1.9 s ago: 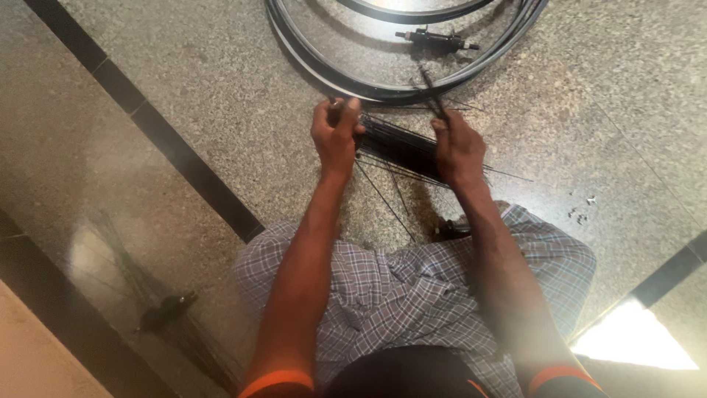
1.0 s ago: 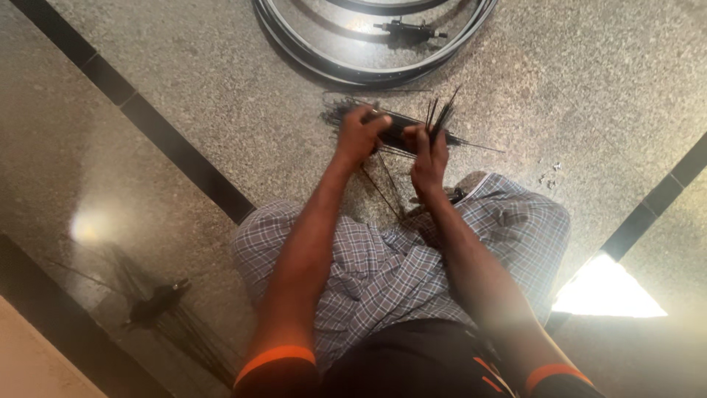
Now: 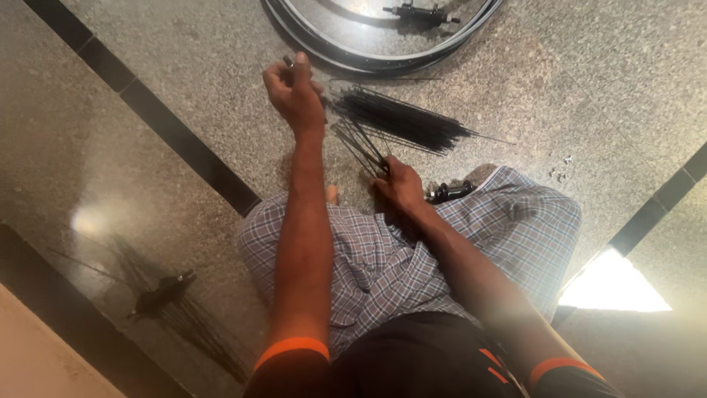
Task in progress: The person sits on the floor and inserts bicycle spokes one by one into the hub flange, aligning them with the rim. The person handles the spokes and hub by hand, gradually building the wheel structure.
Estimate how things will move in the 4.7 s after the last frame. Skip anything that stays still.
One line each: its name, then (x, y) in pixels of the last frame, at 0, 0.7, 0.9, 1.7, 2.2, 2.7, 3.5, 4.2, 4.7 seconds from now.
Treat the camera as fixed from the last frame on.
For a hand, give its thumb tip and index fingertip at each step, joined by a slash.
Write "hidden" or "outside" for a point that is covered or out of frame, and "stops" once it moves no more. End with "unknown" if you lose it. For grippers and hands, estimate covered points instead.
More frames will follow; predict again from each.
black bicycle wheel hub: (294, 75) (308, 79) (327, 78) (349, 89) (366, 76) (400, 35) (406, 62) (414, 65) (416, 64)
bunch of black spokes: (373, 157) (429, 134) (457, 129) (411, 127) (508, 107) (584, 107) (556, 110) (555, 110) (578, 106)
left hand: (299, 57)/(294, 67) (312, 57)/(313, 61) (337, 63)/(337, 69) (363, 79)/(359, 82) (382, 68)/(381, 67) (420, 22)/(417, 23) (426, 61)/(430, 48) (429, 67)/(435, 53) (425, 56)/(435, 49)
right hand: (376, 181)/(382, 168) (418, 141)/(412, 147) (449, 137)/(437, 137) (403, 146)/(401, 146) (463, 115)/(449, 116) (505, 95)/(496, 91) (482, 80)/(471, 75) (477, 72)/(469, 69) (499, 73)/(486, 72)

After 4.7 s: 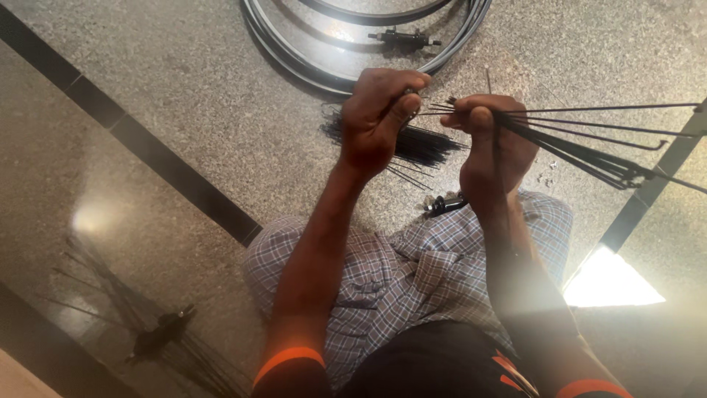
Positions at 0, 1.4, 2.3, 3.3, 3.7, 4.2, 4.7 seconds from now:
black bicycle wheel hub: (404, 101) (399, 101) (402, 101) (384, 101) (387, 99) stops
bunch of black spokes: (558, 138) (542, 114) (540, 115) (537, 89) (547, 99) (547, 106) (545, 106)
left hand: (413, 95)/(421, 86) (411, 96)/(424, 85) (417, 99)/(427, 87) (404, 98)/(396, 88) stops
right hand: (483, 109)/(471, 106) (477, 101)/(462, 97) (469, 103)/(456, 98) (468, 92)/(456, 89) (477, 95)/(458, 91) (481, 97)/(463, 91) (477, 102)/(460, 94)

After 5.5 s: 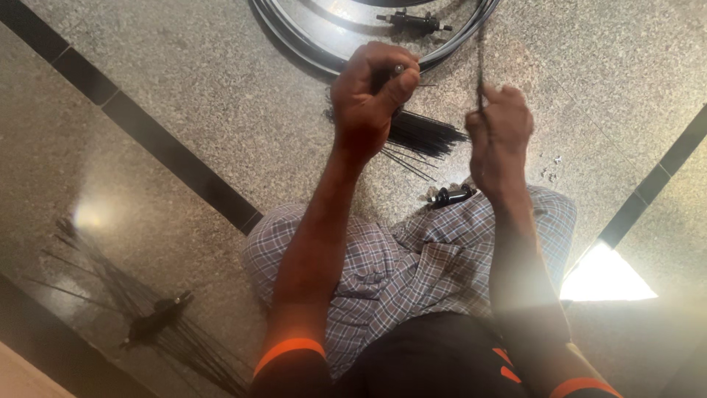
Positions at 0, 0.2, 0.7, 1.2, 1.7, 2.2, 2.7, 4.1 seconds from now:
black bicycle wheel hub: (392, 76) (390, 76) (392, 77) (393, 74) (401, 85) (406, 87) (407, 87) (398, 90)
bunch of black spokes: (482, 94) (491, 99) (421, 180) (505, 89) (551, 116) (548, 117) (482, 87) (460, 85)
left hand: (409, 76)/(406, 71) (405, 75)/(407, 69) (408, 76)/(407, 64) (406, 73)/(410, 59) (418, 79)/(420, 66) (421, 82)/(424, 68) (420, 81)/(425, 68) (416, 83)/(407, 80)
right hand: (470, 114)/(472, 108) (476, 109)/(470, 122) (404, 173)/(396, 168) (460, 117)/(453, 122) (487, 101)/(480, 95) (487, 97)/(476, 91) (439, 97)/(440, 99) (435, 105)/(438, 114)

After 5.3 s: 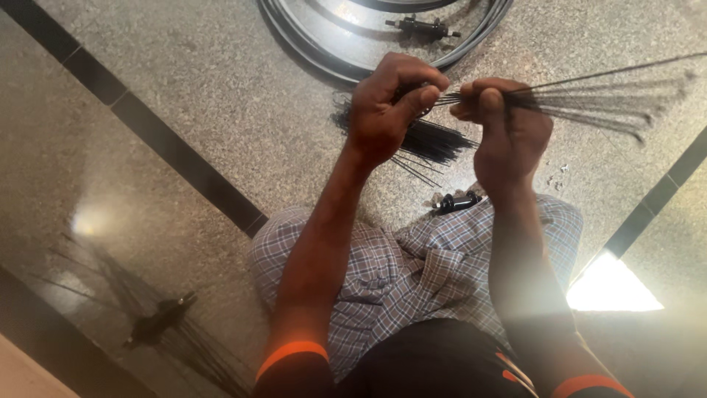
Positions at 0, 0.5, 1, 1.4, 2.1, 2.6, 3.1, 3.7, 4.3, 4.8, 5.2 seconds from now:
bunch of black spokes: (552, 102) (560, 105) (547, 105) (514, 97) (542, 119) (461, 89) (582, 86) (582, 68) (569, 36) (541, 47) (529, 49)
left hand: (433, 91)/(436, 84) (431, 92)/(436, 84) (429, 90)/(435, 84) (425, 87)/(432, 78) (416, 79)/(428, 72) (417, 78)/(430, 71) (425, 84)/(436, 78) (428, 86)/(440, 83) (436, 92)/(448, 88) stops
right hand: (488, 90)/(475, 87) (498, 94)/(478, 89) (472, 100)/(460, 97) (442, 109)/(441, 109) (476, 102)/(459, 96) (448, 99)/(448, 110) (531, 81)/(502, 86) (534, 72)/(507, 77) (540, 36)/(522, 59) (505, 64)/(493, 79) (494, 65)/(501, 75)

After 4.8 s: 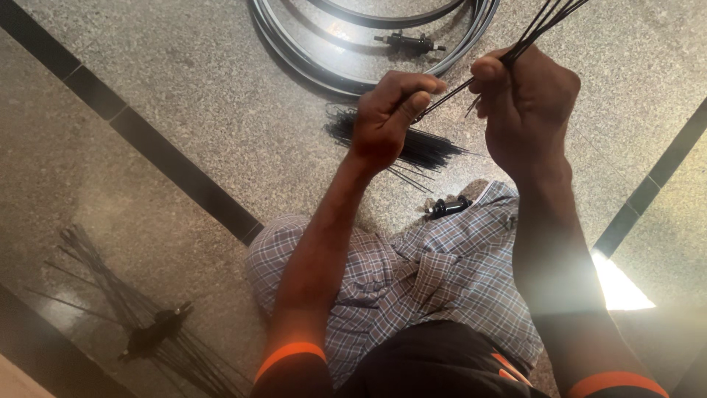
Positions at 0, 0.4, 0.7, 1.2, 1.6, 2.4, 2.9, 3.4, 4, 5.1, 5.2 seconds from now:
bunch of black spokes: (517, 50) (507, 51) (487, 56) (516, 45) (467, 70) (537, 45) (460, 63) (580, 62) (578, 78) (532, 70) (464, 75)
right hand: (486, 65)/(477, 81) (476, 66)/(483, 77) (467, 68)/(481, 83) (493, 58)/(491, 73) (454, 69)/(469, 90) (515, 46)/(498, 68) (454, 73)/(457, 93) (538, 69)/(513, 80) (540, 74)/(516, 79) (463, 85)/(464, 97) (447, 86)/(459, 97)

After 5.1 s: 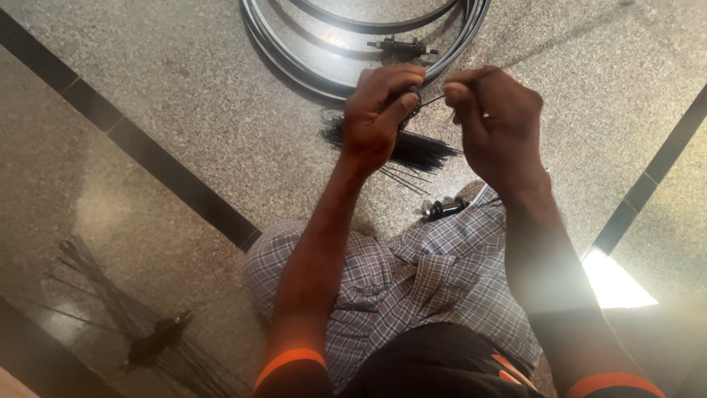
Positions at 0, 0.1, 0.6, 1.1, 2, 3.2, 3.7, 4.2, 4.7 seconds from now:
black bicycle wheel hub: (408, 101) (409, 101) (410, 104) (407, 103) (409, 106) (371, 86) (362, 95) (370, 100) (375, 112)
bunch of black spokes: (514, 64) (448, 72) (553, 47) (541, 62) (506, 50) (400, 179) (393, 179) (395, 183) (393, 188)
small bunch of black spokes: hidden hidden hidden hidden hidden hidden (407, 152) (462, 125) (466, 149)
left hand: (409, 95)/(416, 82) (410, 93)/(419, 81) (412, 94)/(421, 84) (411, 95)/(419, 83) (414, 98)/(423, 88) (366, 77)/(377, 65) (371, 79)/(374, 71) (379, 86)/(381, 76) (394, 94)/(396, 85)
right hand: (446, 82)/(449, 94) (431, 83)/(444, 94) (515, 53)/(490, 64) (490, 74)/(471, 78) (495, 49)/(481, 49) (391, 147)/(397, 126) (391, 144)/(396, 145) (454, 130)/(444, 130) (436, 157)/(427, 158)

